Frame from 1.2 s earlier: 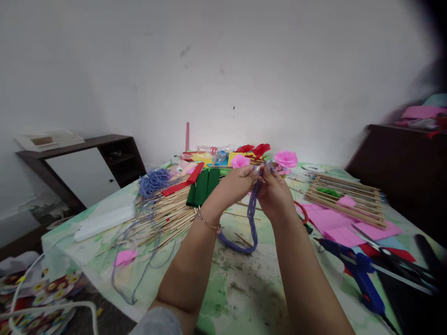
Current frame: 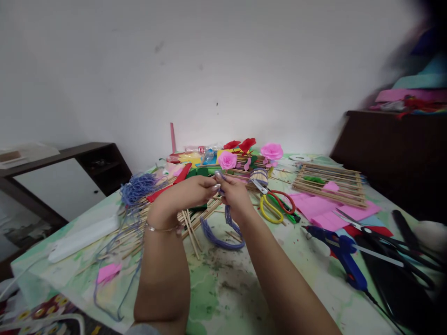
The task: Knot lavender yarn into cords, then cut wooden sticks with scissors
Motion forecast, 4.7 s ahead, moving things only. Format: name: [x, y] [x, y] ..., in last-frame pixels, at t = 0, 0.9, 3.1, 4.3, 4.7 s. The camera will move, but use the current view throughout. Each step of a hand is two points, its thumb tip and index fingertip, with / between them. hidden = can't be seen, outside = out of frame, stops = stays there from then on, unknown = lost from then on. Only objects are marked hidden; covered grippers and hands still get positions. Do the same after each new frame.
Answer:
lavender yarn cord: [239, 246] [238, 246] [213, 238] [229, 239] [235, 240]
wooden stick frame with paper flowers: [249, 165] [249, 165] [250, 166] hidden [243, 156]
left hand: [222, 191]/[216, 198] [220, 179]/[216, 189] [198, 167]/[199, 176] [203, 167]/[202, 178] [209, 168]/[206, 179]
right hand: [213, 173]/[211, 181] [216, 177]/[223, 188] [258, 166]/[264, 178] unknown

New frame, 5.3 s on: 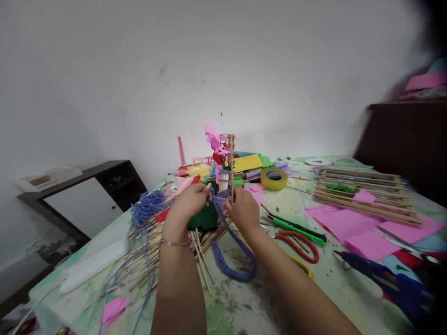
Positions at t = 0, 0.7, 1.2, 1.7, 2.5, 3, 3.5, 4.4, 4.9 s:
lavender yarn cord: [249, 275] [247, 276] [246, 277] [247, 276] [246, 256] [237, 259] [232, 250] [236, 247] [237, 247]
wooden stick frame with paper flowers: [227, 167] [222, 169] [248, 170] [258, 180] [246, 175] stops
left hand: [211, 187]/[210, 199] [207, 191]/[202, 204] [208, 188]/[205, 202] [219, 181]/[220, 193] [234, 172]/[239, 159] [241, 168]/[243, 172] [225, 162]/[226, 171] [230, 178]/[227, 179] [229, 176]/[227, 182]
right hand: [230, 197]/[232, 196] [229, 197]/[232, 197] [258, 187]/[263, 186] [273, 195]/[278, 192] [240, 187]/[237, 172] [249, 166]/[251, 169] [242, 163]/[237, 165] [231, 176]/[227, 167] [232, 178]/[230, 178]

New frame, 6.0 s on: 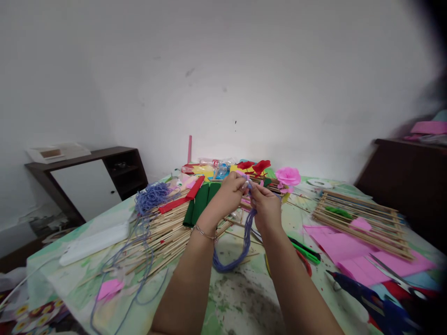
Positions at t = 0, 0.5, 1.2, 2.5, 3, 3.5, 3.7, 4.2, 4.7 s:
left hand: [244, 184]/[244, 194] [235, 187]/[232, 190] [247, 185]/[248, 193] [251, 185]/[260, 186] [255, 178]/[256, 184] [252, 183]/[259, 183] [250, 182]/[254, 183] [250, 182]/[253, 182] [251, 180]/[253, 179]
right hand: [250, 183]/[249, 184] [237, 191]/[236, 185] [253, 185]/[252, 178] [258, 181]/[258, 174] [262, 182]/[262, 176] [257, 183]/[259, 179] [255, 185]/[256, 181] [255, 186]/[259, 182] [252, 186]/[254, 181]

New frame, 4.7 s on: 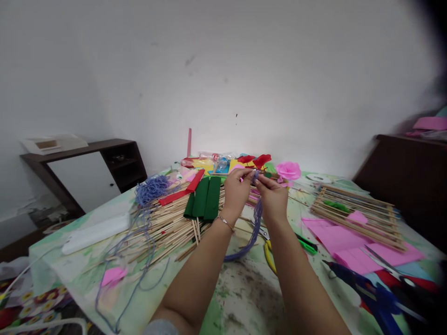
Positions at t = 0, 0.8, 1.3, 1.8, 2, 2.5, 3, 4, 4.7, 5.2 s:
left hand: [253, 172]/[254, 172] [250, 173]/[253, 174] [260, 175]/[261, 180] [256, 174]/[255, 180] [261, 177]/[260, 183] [279, 182]/[275, 175] [264, 177]/[264, 174] [268, 176]/[265, 170] [262, 173]/[266, 170] [260, 175]/[257, 173]
right hand: [254, 179]/[255, 174] [253, 186]/[251, 180] [263, 186]/[259, 189] [263, 189]/[259, 192] [267, 191]/[264, 193] [277, 170]/[276, 173] [268, 168]/[265, 175] [275, 166]/[271, 168] [270, 167]/[264, 167] [268, 171]/[262, 175]

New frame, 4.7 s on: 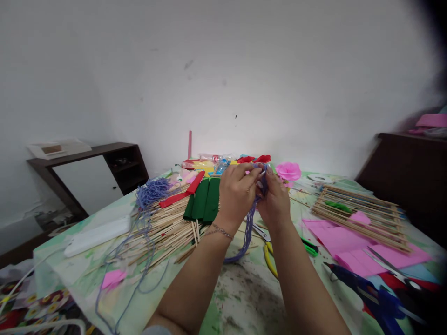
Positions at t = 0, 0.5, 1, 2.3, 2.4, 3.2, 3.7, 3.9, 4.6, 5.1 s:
right hand: [267, 168]/[261, 168] [264, 172]/[259, 176] [267, 171]/[262, 175] [269, 174]/[265, 175] [267, 175]/[263, 176] [270, 170]/[263, 171] [271, 175]/[264, 178] [273, 174]/[266, 180] [278, 172]/[265, 173] [266, 177]/[262, 175]

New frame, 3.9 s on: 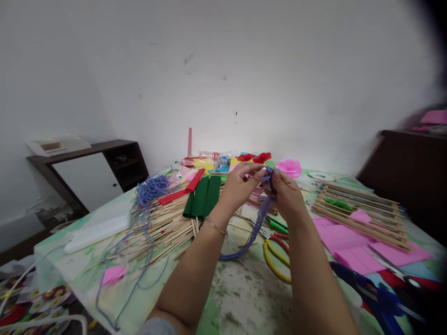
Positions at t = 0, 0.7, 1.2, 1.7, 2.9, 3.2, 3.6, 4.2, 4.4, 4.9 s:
left hand: [265, 172]/[267, 169] [264, 169]/[263, 165] [264, 173]/[268, 168] [268, 175]/[260, 171] [263, 175]/[258, 170] [258, 176]/[257, 170] [256, 177]/[256, 171] [255, 170]/[251, 167] [254, 168]/[249, 166] [253, 174]/[255, 171]
right hand: [273, 171]/[266, 177] [279, 169]/[265, 170] [266, 174]/[262, 172] [268, 171]/[275, 169] [265, 172]/[264, 169] [263, 172]/[264, 170] [261, 173]/[259, 168] [262, 172]/[261, 168] [259, 174]/[255, 165] [260, 176]/[254, 167]

